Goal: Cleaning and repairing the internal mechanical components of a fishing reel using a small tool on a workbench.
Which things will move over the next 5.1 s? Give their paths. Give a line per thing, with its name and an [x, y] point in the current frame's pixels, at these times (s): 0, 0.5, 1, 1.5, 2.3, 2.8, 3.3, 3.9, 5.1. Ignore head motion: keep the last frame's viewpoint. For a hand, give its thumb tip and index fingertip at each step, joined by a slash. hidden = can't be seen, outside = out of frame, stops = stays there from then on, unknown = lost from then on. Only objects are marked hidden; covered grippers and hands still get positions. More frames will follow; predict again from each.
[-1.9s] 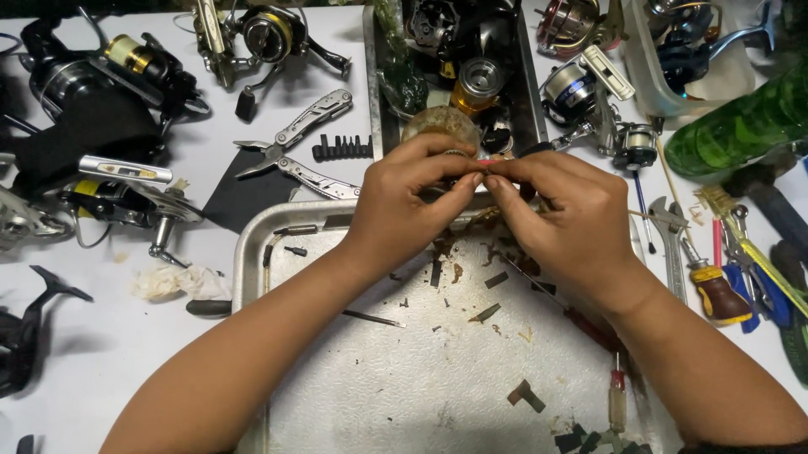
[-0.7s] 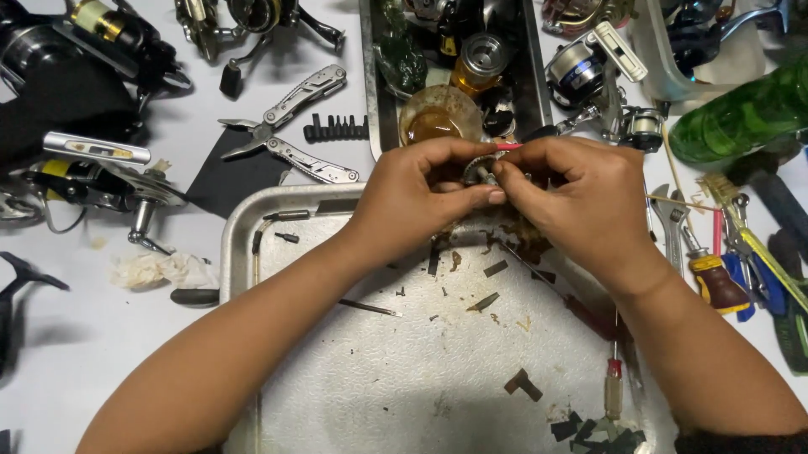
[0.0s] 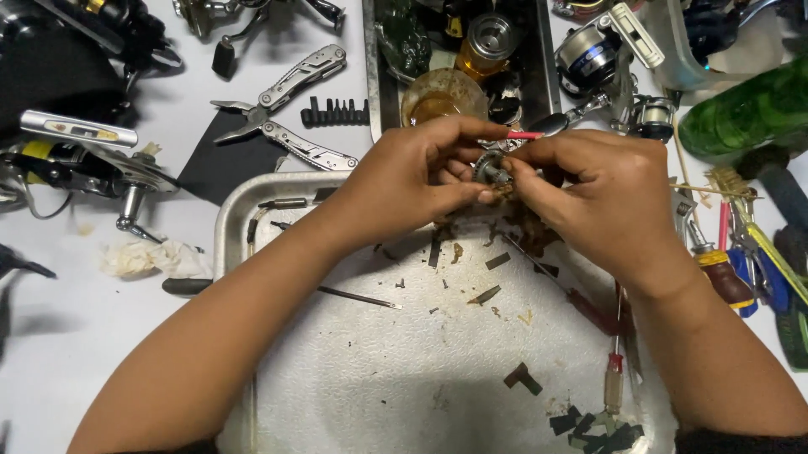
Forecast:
thin wooden skewer: [688, 188] [689, 192] [691, 191] [676, 191] [694, 205] [678, 206] [682, 194] [678, 189] [669, 214]
left hand: [485, 200]/[507, 139] [485, 176]/[510, 131] [487, 179]/[515, 133] [485, 176]/[507, 139] [487, 196]/[502, 149] stops
right hand: [514, 158]/[518, 159] [514, 159]/[521, 161] [512, 164]/[522, 166] [510, 159]/[516, 156] [511, 166]/[513, 168] [506, 152]/[514, 154] [508, 164]/[509, 159] [510, 161]/[512, 157] [502, 173]/[500, 164]

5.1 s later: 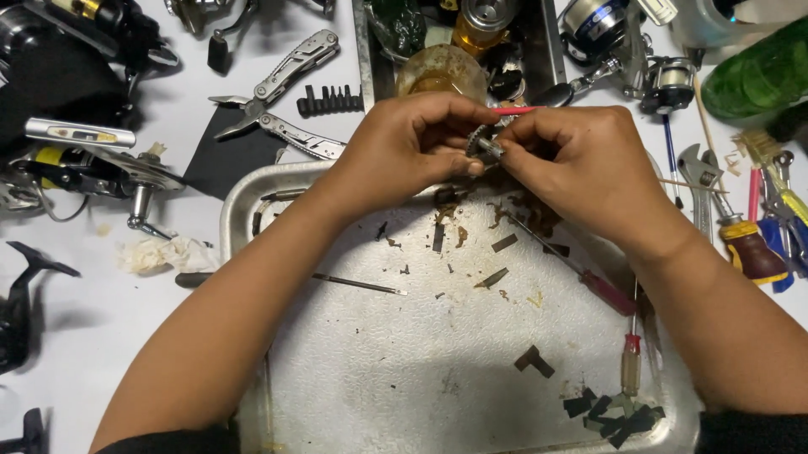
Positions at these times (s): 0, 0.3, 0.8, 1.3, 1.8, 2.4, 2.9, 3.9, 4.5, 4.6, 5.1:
thin wooden skewer: [678, 183] [678, 193] hidden hidden hidden [672, 195] [676, 183] [674, 153] [676, 141] [674, 141] [673, 135]
right hand: [498, 150]/[496, 141] [496, 146]/[493, 138] [502, 135]/[502, 138] [489, 149]/[491, 151] [500, 131]/[502, 136] [502, 140]/[498, 138] [507, 132]/[508, 134] [512, 146]/[506, 132] [508, 128]/[511, 129] stops

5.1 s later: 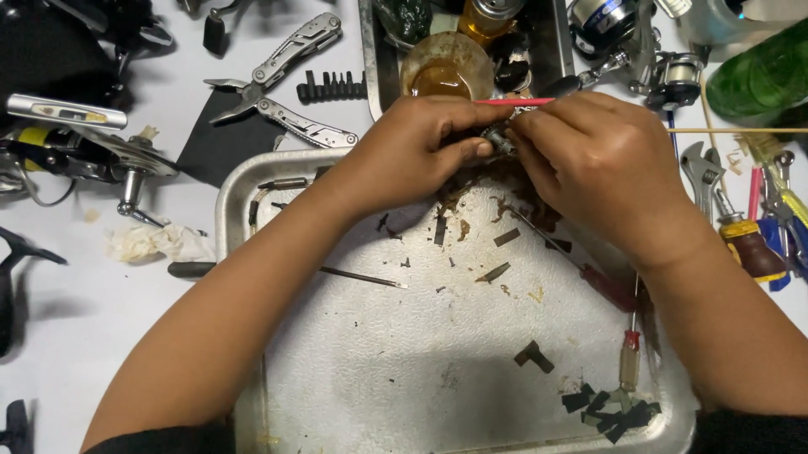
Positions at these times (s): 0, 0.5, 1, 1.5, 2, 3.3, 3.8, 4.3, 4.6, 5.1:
small metal reel gear with shaft: [496, 139] [495, 131] [490, 118] [492, 119] [497, 121] [463, 98] [469, 115] stops
thin wooden skewer: [688, 130] [713, 131] [730, 129] [726, 126] [710, 150] [717, 134] [718, 121] [723, 136] [723, 137] [718, 149]
left hand: [489, 150]/[516, 104] [484, 149]/[509, 112] [477, 131]/[506, 93] [479, 133]/[506, 89] [486, 152]/[507, 90] [460, 116]/[484, 96] [490, 133]/[499, 118] [493, 126]/[500, 106] stops
right hand: [515, 124]/[519, 121] [531, 117]/[536, 113] [541, 101]/[544, 97] [532, 101]/[540, 100] [527, 121]/[532, 116] [526, 116]/[520, 110] [523, 127]/[520, 109] [532, 113]/[524, 94] [531, 113]/[524, 103] [518, 122]/[512, 107]

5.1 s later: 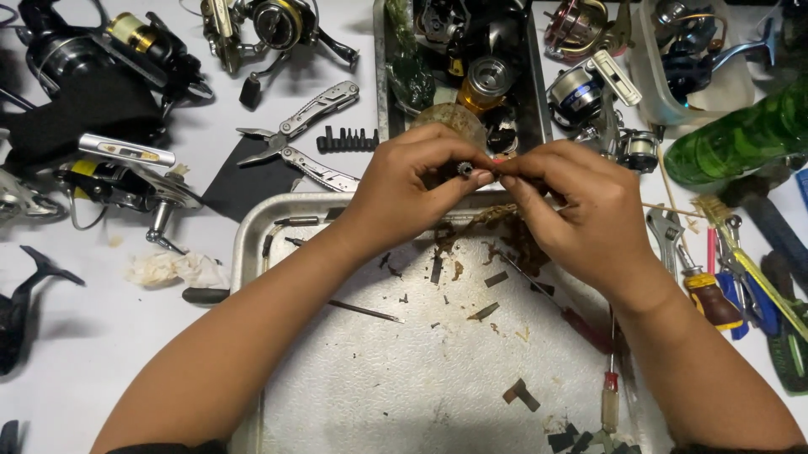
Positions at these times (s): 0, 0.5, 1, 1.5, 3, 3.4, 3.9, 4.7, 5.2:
small metal reel gear with shaft: [461, 169] [459, 164] [451, 165] [445, 159] [449, 155] [443, 168] [443, 173] stops
thin wooden skewer: [660, 208] [656, 212] [657, 192] [644, 208] [666, 198] [676, 188] [660, 187] [666, 224] hidden
left hand: [485, 182]/[491, 161] [486, 175]/[490, 162] [486, 169]/[486, 171] [479, 165]/[480, 171] [474, 159]/[489, 146] [490, 171]/[490, 165] [481, 172]/[489, 173] [484, 189]/[488, 170] [486, 187]/[487, 169]

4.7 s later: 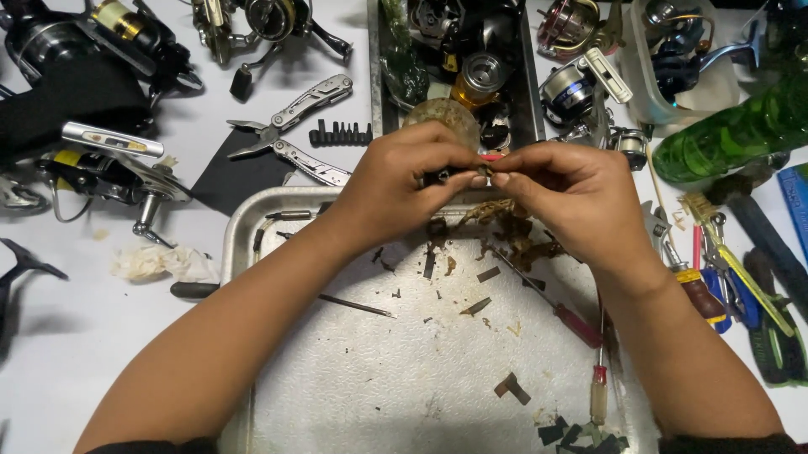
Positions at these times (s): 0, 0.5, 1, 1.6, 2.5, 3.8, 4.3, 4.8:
thin wooden skewer: [656, 219] hidden hidden hidden hidden [646, 220] [642, 240] [649, 246]
right hand: [499, 182]/[496, 166] [497, 187]/[493, 172] [495, 189]/[491, 168] [482, 184]/[486, 170] [489, 183]/[489, 169] [495, 179]/[496, 160] [503, 176]/[499, 168] [503, 172]/[501, 157]

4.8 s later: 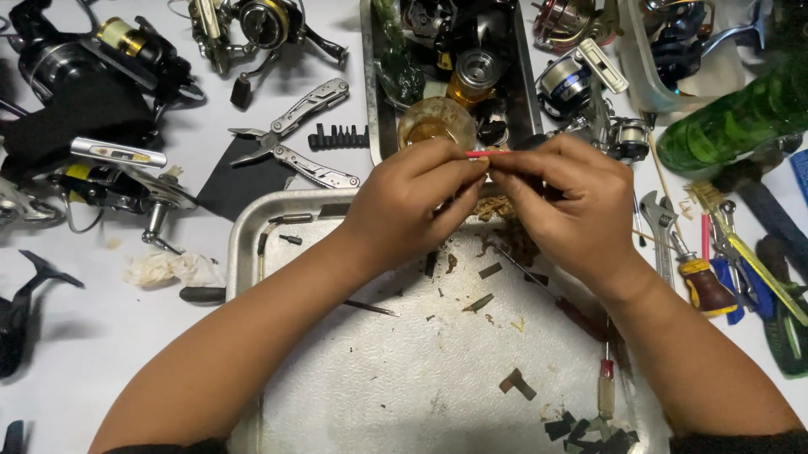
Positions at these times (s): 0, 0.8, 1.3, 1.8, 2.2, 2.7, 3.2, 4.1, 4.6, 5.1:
small metal reel gear with shaft: hidden hidden [459, 146] [471, 155] [476, 154] [477, 153] [476, 151] [473, 159] stops
thin wooden skewer: [644, 236] [638, 233] [635, 231] [635, 224] [636, 223] [634, 223] [633, 237] [636, 231] [635, 230] [639, 223]
left hand: [479, 182]/[484, 165] [480, 179]/[481, 161] [460, 167]/[470, 130] [468, 182]/[482, 137] [473, 182]/[479, 132] [473, 181]/[474, 135] [471, 177]/[471, 132] [469, 184]/[482, 138] [467, 188]/[479, 148] [468, 192]/[477, 154]
right hand: [495, 168]/[492, 153] [492, 169]/[491, 151] [488, 165]/[488, 151] [494, 164]/[491, 155] [498, 162]/[495, 152] [486, 172]/[487, 163] [496, 180]/[481, 163] [497, 183]/[476, 169] [499, 185]/[474, 179] [504, 187]/[477, 174]

